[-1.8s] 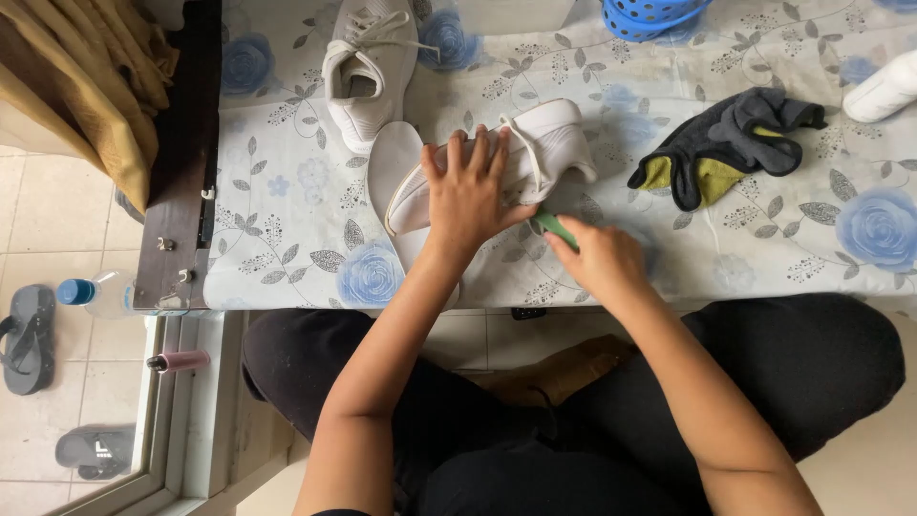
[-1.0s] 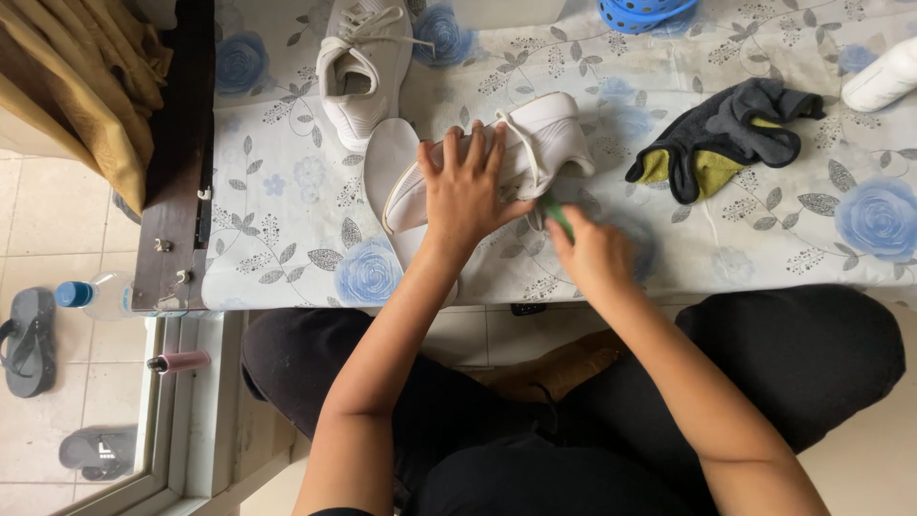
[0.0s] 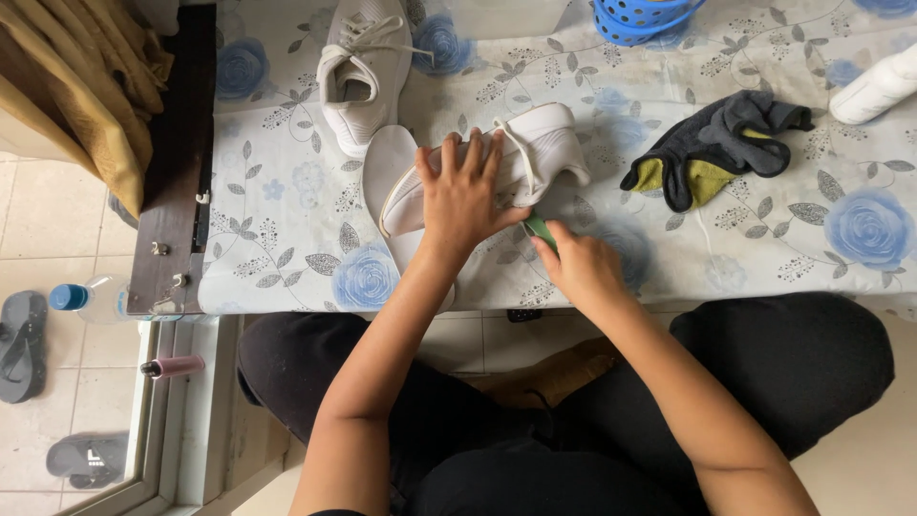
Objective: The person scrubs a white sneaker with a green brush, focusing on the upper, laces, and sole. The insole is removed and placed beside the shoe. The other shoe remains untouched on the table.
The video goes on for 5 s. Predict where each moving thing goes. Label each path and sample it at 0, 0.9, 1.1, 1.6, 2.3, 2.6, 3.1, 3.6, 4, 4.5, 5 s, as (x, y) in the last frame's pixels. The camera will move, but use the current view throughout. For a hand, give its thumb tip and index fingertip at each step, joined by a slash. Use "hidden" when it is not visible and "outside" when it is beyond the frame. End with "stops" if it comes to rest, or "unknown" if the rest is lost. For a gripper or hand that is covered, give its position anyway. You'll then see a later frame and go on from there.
green scrub brush: (540, 229) (555, 227) (572, 204) (547, 238) (532, 234) (581, 185) (571, 199) (573, 200) (573, 200) (546, 216) (558, 207)
left hand: (536, 211)/(496, 137) (538, 217)/(499, 144) (542, 215)/(504, 141) (540, 220)/(507, 147) stops
right hand: (537, 243)/(547, 232) (562, 213)/(547, 240) (581, 199)/(562, 217) (547, 221)/(535, 244) (534, 243)/(540, 234) (584, 200)/(587, 184) (563, 218)/(573, 198) (564, 218)/(581, 198) (565, 218)/(584, 202) (545, 228)/(557, 213) (551, 226)/(560, 206)

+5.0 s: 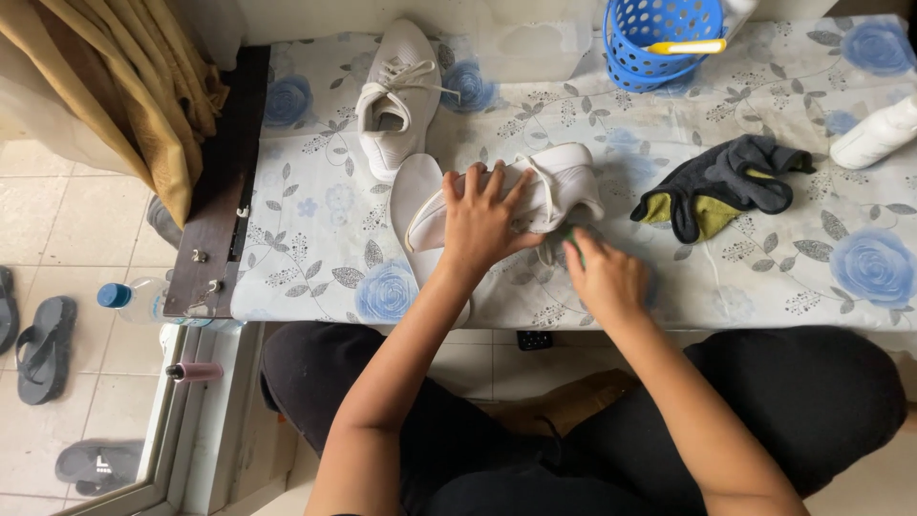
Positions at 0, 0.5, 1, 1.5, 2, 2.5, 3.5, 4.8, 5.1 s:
green scrub brush: (570, 234) (583, 221) (550, 250) (584, 223) (547, 255) (583, 222) (573, 243) (559, 260) (564, 252)
right hand: (563, 250)/(572, 233) (577, 242)/(588, 224) (549, 265)/(553, 248) (578, 242)/(594, 225) (544, 270)/(553, 255) (580, 245)/(596, 228) (580, 231)/(561, 247) (561, 244)/(543, 262) (566, 243)/(551, 265)

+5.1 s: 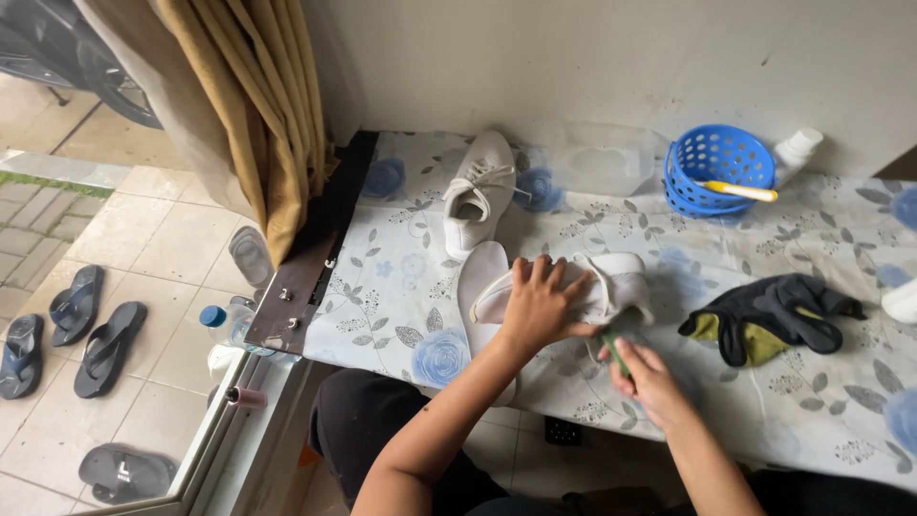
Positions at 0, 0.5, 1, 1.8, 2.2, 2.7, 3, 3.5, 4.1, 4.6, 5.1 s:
white sneaker: (563, 291) (563, 292) (567, 291) (576, 290) (574, 291) (577, 292) (579, 293) (544, 295) (548, 297) (549, 304) (555, 314)
green scrub brush: (615, 351) (644, 341) (613, 354) (636, 340) (624, 353) (627, 347) (623, 346) (640, 344) (685, 317) (685, 338) (611, 366)
left hand: (601, 337)/(587, 272) (596, 334)/(587, 269) (604, 334)/(592, 276) (611, 330)/(597, 275) (610, 333)/(599, 279) (612, 336)/(598, 278) (614, 332)/(601, 278) (574, 286)/(556, 276) (580, 316)/(558, 268) (545, 342)/(563, 286) (560, 318)/(575, 296)
right hand: (618, 343)/(601, 361) (652, 330)/(630, 342) (621, 341)/(601, 358) (648, 335)/(625, 345) (632, 341)/(614, 358) (639, 339)/(618, 352) (633, 343)/(615, 355) (663, 374)/(643, 390) (703, 358)/(682, 360) (696, 374)/(702, 352) (607, 379)/(614, 351)

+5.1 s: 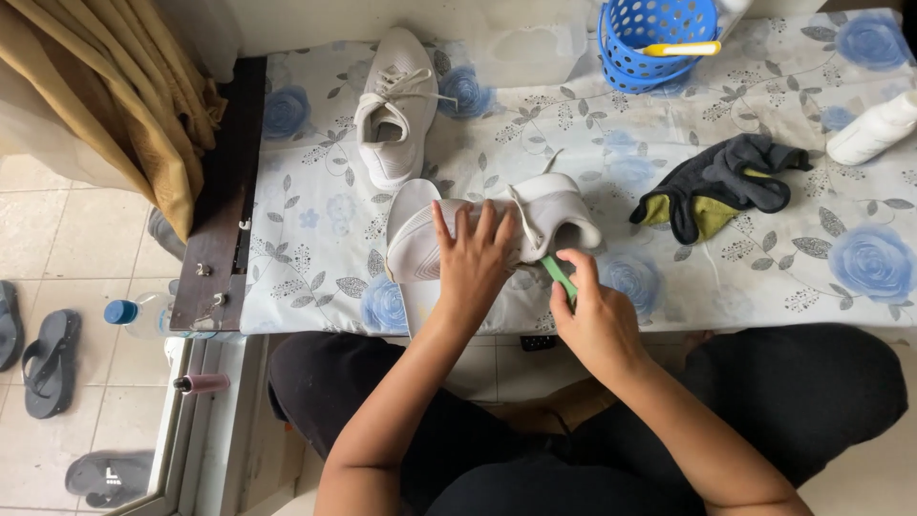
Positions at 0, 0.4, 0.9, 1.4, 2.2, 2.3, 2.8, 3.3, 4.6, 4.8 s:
white sneaker: (493, 232) (485, 224) (486, 219) stops
green scrub brush: (559, 275) (579, 228) (587, 208) (570, 190) (604, 205) (603, 204) (579, 214) (592, 218) (591, 187) (587, 189)
left hand: (500, 234)/(511, 207) (499, 259)/(506, 193) (501, 255)/(503, 190) (501, 250)/(501, 183) (505, 248)/(498, 183) (507, 251)/(501, 185) stops
right hand: (558, 289)/(560, 258) (591, 248)/(594, 236) (607, 224)/(620, 223) (591, 197)/(595, 196) (636, 220)/(640, 227) (634, 217)/(640, 222) (599, 223)/(601, 230) (621, 242)/(630, 244) (619, 188)/(627, 188) (611, 190)/(617, 190)

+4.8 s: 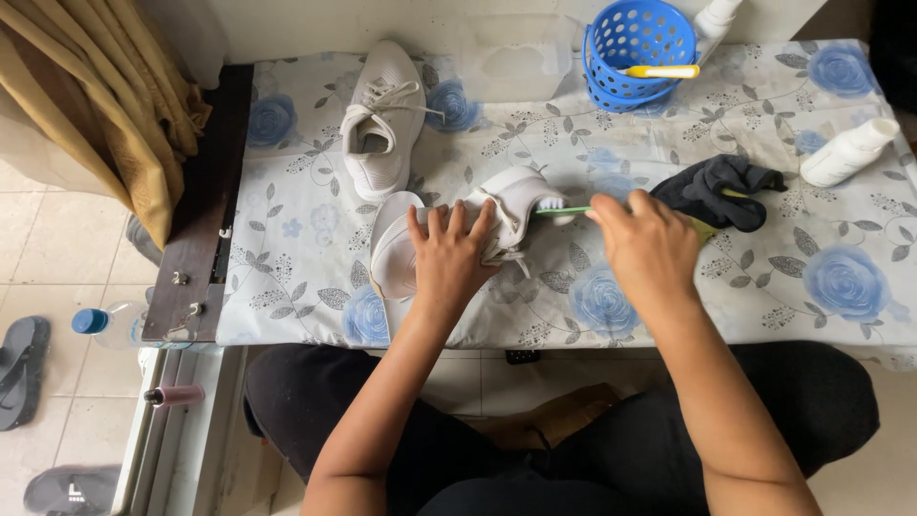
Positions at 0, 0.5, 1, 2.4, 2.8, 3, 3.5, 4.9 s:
green scrub brush: (569, 211) (555, 212) (575, 209) (552, 221) (563, 218) (615, 220) (566, 220) (561, 223)
right hand: (592, 213)/(598, 213) (575, 213)/(577, 215) (600, 209)/(606, 206) (563, 234)/(566, 230) (577, 229)/(580, 221) (652, 228)/(645, 222) (577, 227)/(581, 221) (566, 243)/(573, 228)

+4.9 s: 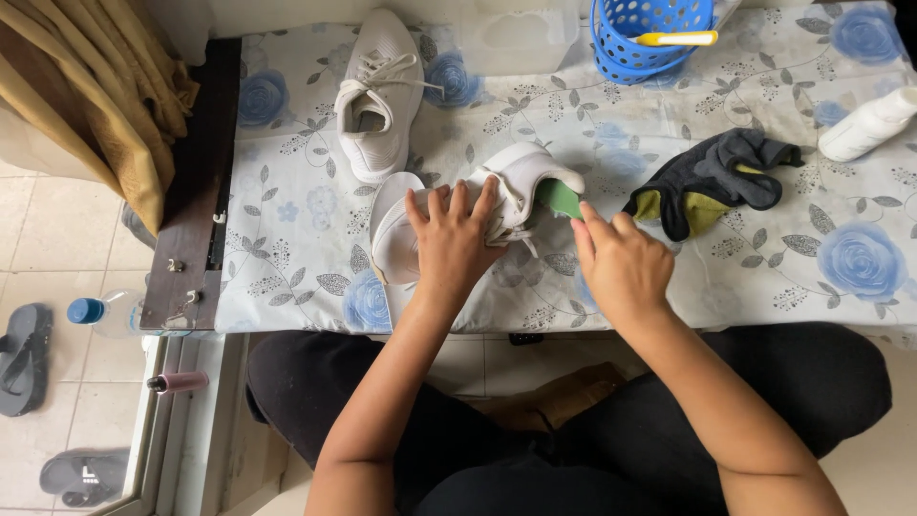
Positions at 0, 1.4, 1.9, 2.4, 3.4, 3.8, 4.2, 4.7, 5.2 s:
green scrub brush: (569, 205) (578, 189) (634, 159) (601, 212) (595, 203) (584, 210) (661, 179) (614, 195) (620, 193)
left hand: (497, 253)/(490, 182) (496, 244)/(480, 176) (512, 243)/(496, 181) (513, 235)/(497, 183) (498, 251)/(497, 186) (497, 252)/(497, 186) (494, 249)/(492, 182) (495, 252)/(495, 185) (499, 244)/(488, 180)
right hand: (574, 225)/(581, 209) (610, 206)/(608, 196) (649, 170)/(665, 176) (631, 225)/(642, 225) (614, 213)/(616, 213) (604, 218)/(606, 220) (684, 197)/(665, 197) (621, 202)/(629, 215) (627, 199)/(632, 209)

